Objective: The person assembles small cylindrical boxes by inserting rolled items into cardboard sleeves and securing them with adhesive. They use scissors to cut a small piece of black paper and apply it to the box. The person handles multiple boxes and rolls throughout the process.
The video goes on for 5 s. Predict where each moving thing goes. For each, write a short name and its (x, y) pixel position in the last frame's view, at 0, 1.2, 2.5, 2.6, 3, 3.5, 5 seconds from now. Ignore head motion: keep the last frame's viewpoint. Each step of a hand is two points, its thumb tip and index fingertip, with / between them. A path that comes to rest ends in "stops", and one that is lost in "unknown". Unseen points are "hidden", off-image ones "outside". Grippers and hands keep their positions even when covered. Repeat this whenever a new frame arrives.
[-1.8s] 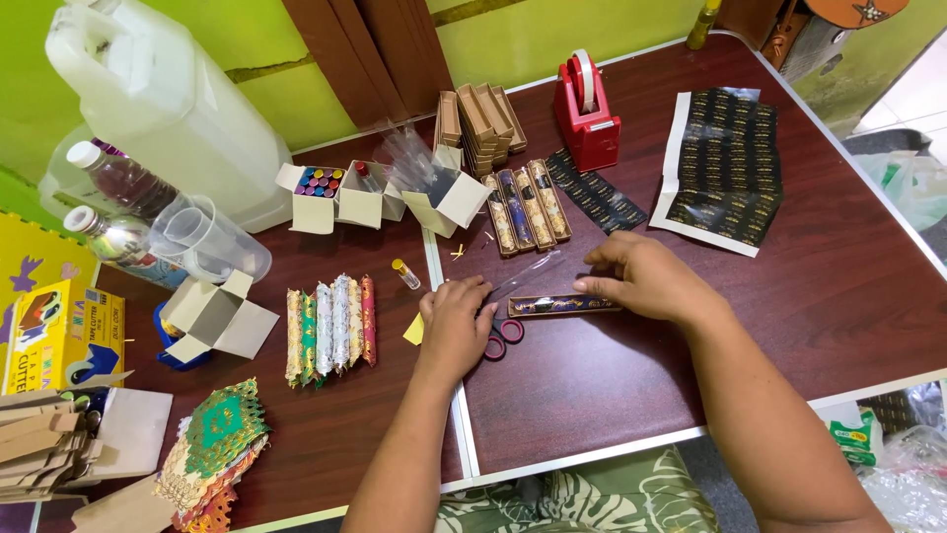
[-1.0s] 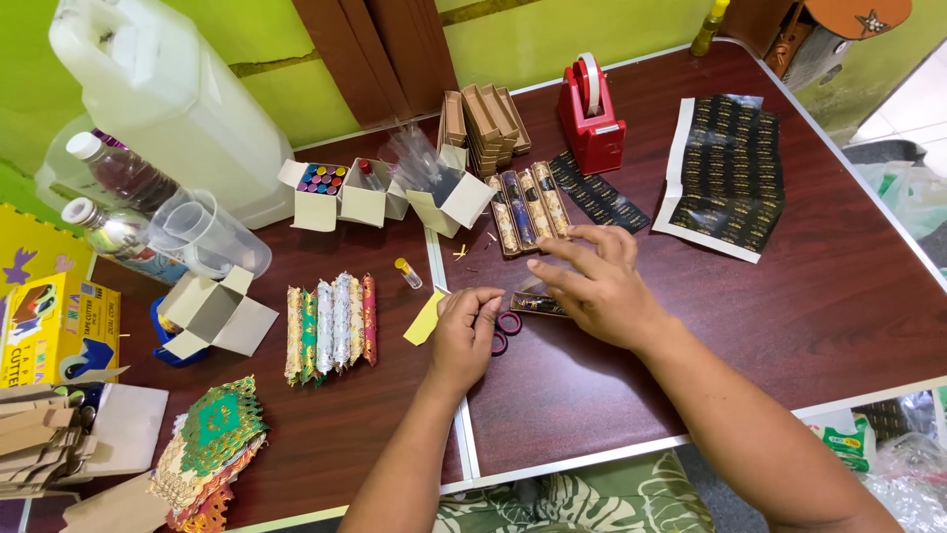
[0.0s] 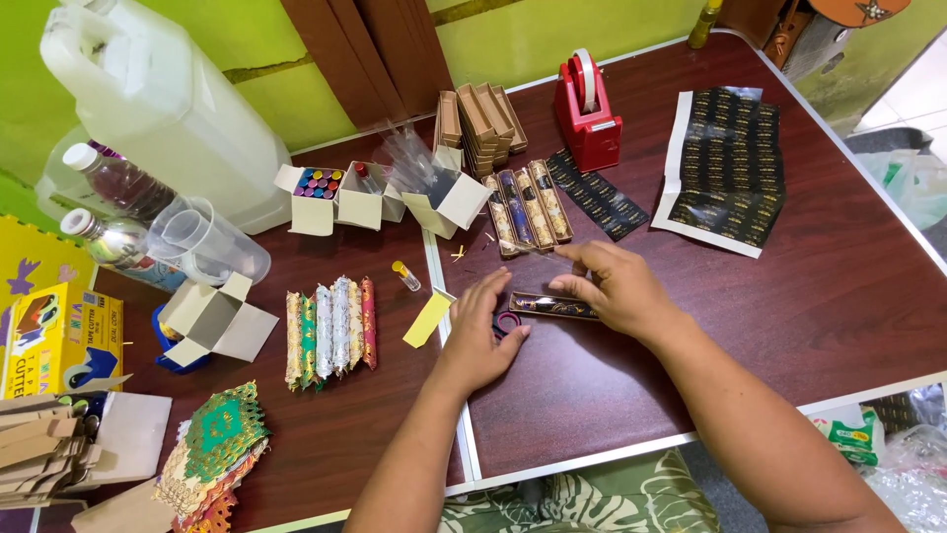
clear plastic cover strip: (530, 268) (535, 291) (540, 300) (540, 299) (539, 299) (538, 299) hidden
left hand: (528, 333)/(511, 278) (514, 324)/(495, 268) (516, 324)/(515, 306) (516, 324)/(514, 305) (513, 324)/(511, 299) (514, 325)/(511, 302) (514, 317)/(512, 304)
right hand: (553, 278)/(555, 249) (562, 296)/(561, 282) (558, 306)/(563, 294) stops

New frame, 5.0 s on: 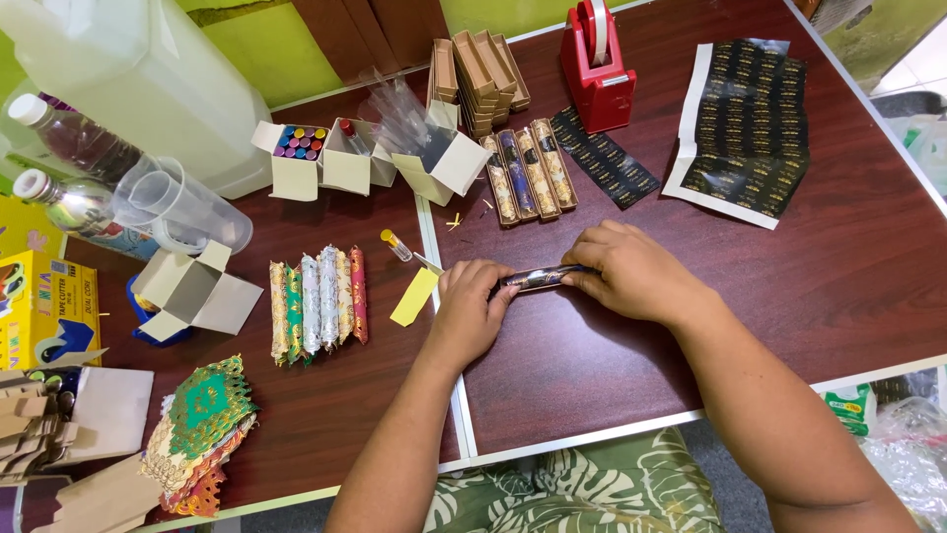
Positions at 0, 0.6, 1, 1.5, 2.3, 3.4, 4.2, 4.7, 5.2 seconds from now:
cardboard tray with dark blue roll: (545, 277) (544, 278) (543, 278) (540, 279) (545, 279) (545, 281) (565, 274) stops
left hand: (514, 290)/(513, 277) (515, 292)/(513, 275) (512, 289)/(513, 274) (519, 299)/(518, 273) (516, 302)/(511, 297) (518, 297)/(519, 282) (519, 297)/(523, 283) (518, 296)/(522, 284) (517, 297)/(528, 278)
right hand: (564, 282)/(570, 269) (563, 283)/(567, 269) (564, 286)/(568, 272) (561, 285)/(564, 272) (563, 284)/(566, 270) (564, 290)/(568, 276) (597, 283)/(597, 264) stops

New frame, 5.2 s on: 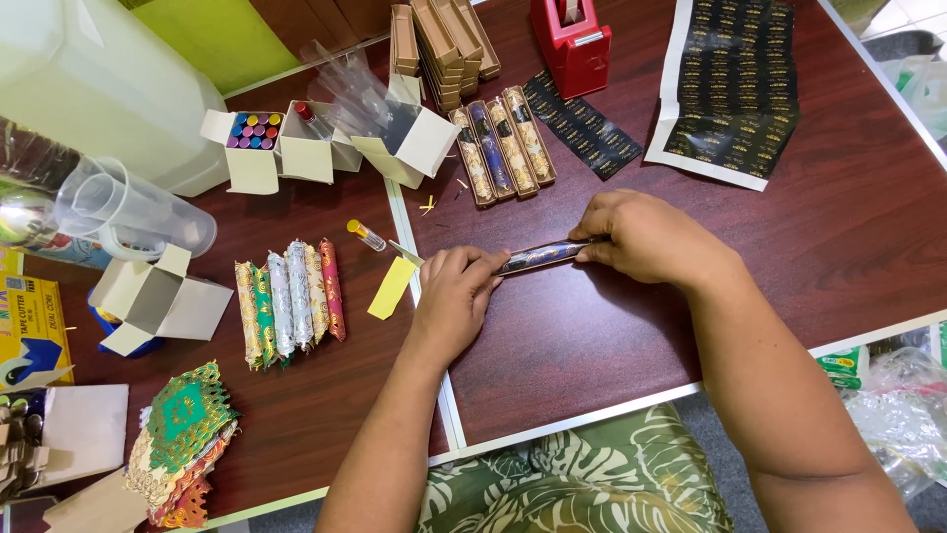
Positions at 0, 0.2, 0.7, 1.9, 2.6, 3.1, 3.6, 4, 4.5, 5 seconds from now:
right hand: (574, 259)/(576, 243) (575, 262)/(577, 246) (574, 261)/(577, 242) (578, 253)/(577, 247) (597, 224)/(583, 231) (595, 228)/(585, 233) (604, 233)/(594, 233) (600, 236)/(592, 235) (599, 241)/(594, 238) (562, 258)/(562, 256)

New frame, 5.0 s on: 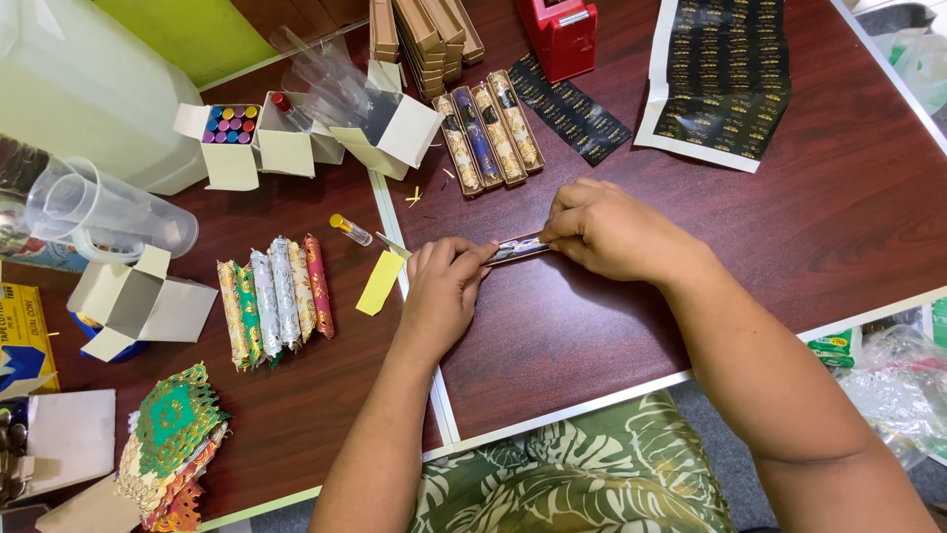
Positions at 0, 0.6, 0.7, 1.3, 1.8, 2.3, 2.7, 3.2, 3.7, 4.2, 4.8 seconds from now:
cardboard tray with dark blue roll: (528, 246) (512, 249) (514, 248) (512, 249) (504, 253) (504, 254) (502, 254) (509, 256) (535, 172) (553, 110) (536, 102)
left hand: (486, 270)/(497, 250) (487, 271)/(486, 243) (491, 272)/(486, 242) (484, 267)/(493, 255) (472, 268)/(486, 266) (473, 267)/(487, 269) (477, 270)/(480, 250) (480, 281)/(463, 222) (458, 262)/(408, 213) (478, 275)/(448, 226) (483, 279)/(463, 232)
right hand: (552, 246)/(552, 244) (547, 255)/(532, 255) (547, 258)/(532, 254) (544, 257)/(524, 257) (536, 264)/(516, 260) (548, 258)/(520, 258) (538, 260)/(524, 256) (542, 260)/(524, 253) (572, 192)/(559, 167) (573, 141)/(569, 118) (544, 134)/(543, 115)

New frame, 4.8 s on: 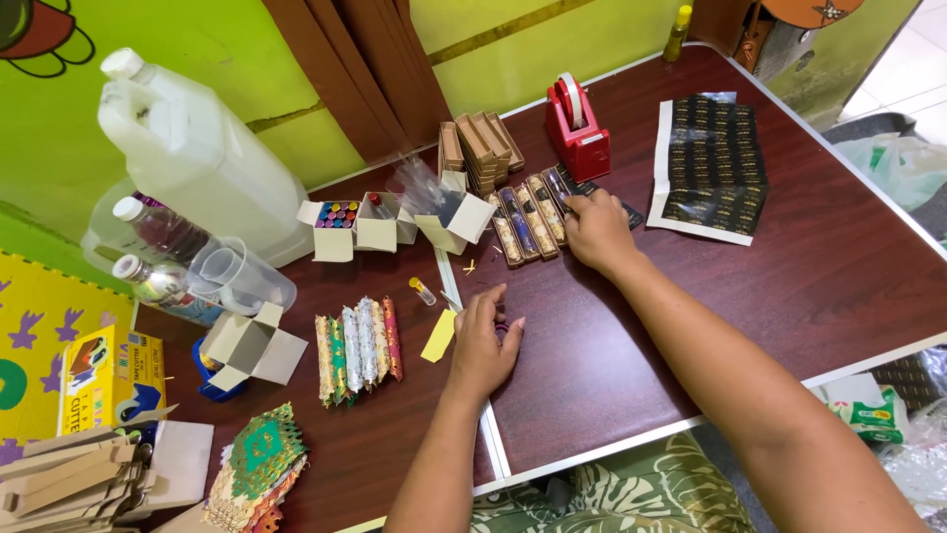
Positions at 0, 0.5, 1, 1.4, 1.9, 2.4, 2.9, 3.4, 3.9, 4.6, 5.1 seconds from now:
left hand: (523, 326)/(507, 287) (519, 324)/(506, 291) (491, 307)/(484, 285) (425, 297)/(423, 287) (420, 305)/(422, 297) (408, 304)/(412, 293) (425, 304)/(427, 295) (434, 304)/(437, 296) (474, 297)/(475, 285) (485, 158)/(477, 146) (475, 145)/(471, 154)
right hand: (568, 217)/(567, 203) (574, 207)/(572, 194) (618, 212)/(608, 199) (561, 264)/(552, 255) (551, 282)/(545, 276) (568, 264)/(557, 259) (623, 203)/(613, 194) (572, 257)/(560, 254) (552, 273)/(546, 271) (554, 263)/(549, 263) (554, 266)/(550, 266)

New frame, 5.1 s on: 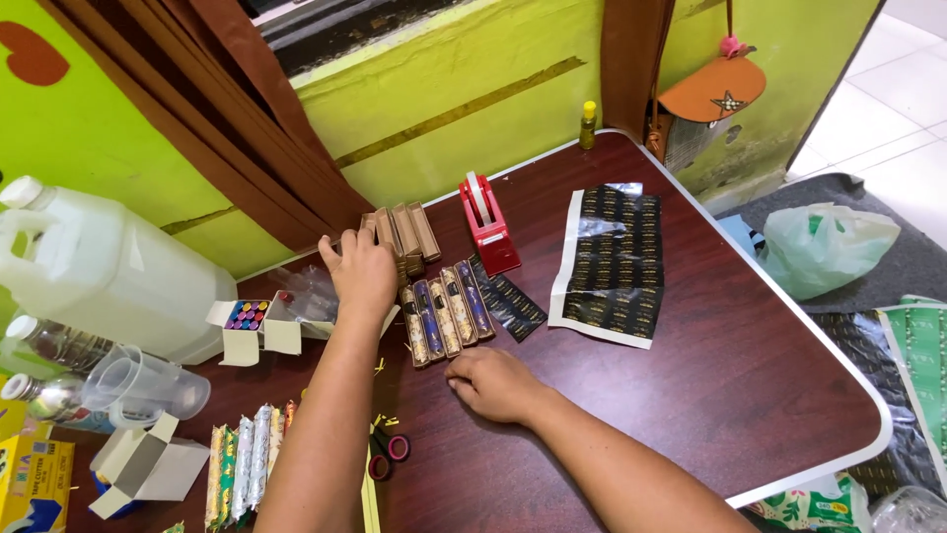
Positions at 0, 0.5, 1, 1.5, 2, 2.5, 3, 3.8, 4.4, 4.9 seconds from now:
empty brown cardboard tray: hidden (403, 229) (448, 364) (440, 463) (439, 458) (391, 420) (396, 422) (439, 468) (444, 408) (442, 410)
left hand: (385, 250)/(382, 259) (400, 280)/(407, 278) (466, 432)/(463, 426) (397, 463)/(376, 414) (389, 463)/(391, 440) (339, 456)/(332, 436) (344, 454)/(338, 436) (405, 483)/(404, 463) (295, 474)/(264, 465) (206, 498)/(181, 503)
right hand: (453, 384)/(452, 381) (458, 354)/(449, 346) (437, 380)/(428, 359) (435, 486)/(431, 480) (437, 459)/(431, 469) (450, 425)/(433, 383) (448, 415)/(437, 389) (457, 485)/(455, 467) (455, 430)/(469, 413) (449, 436)/(458, 409)

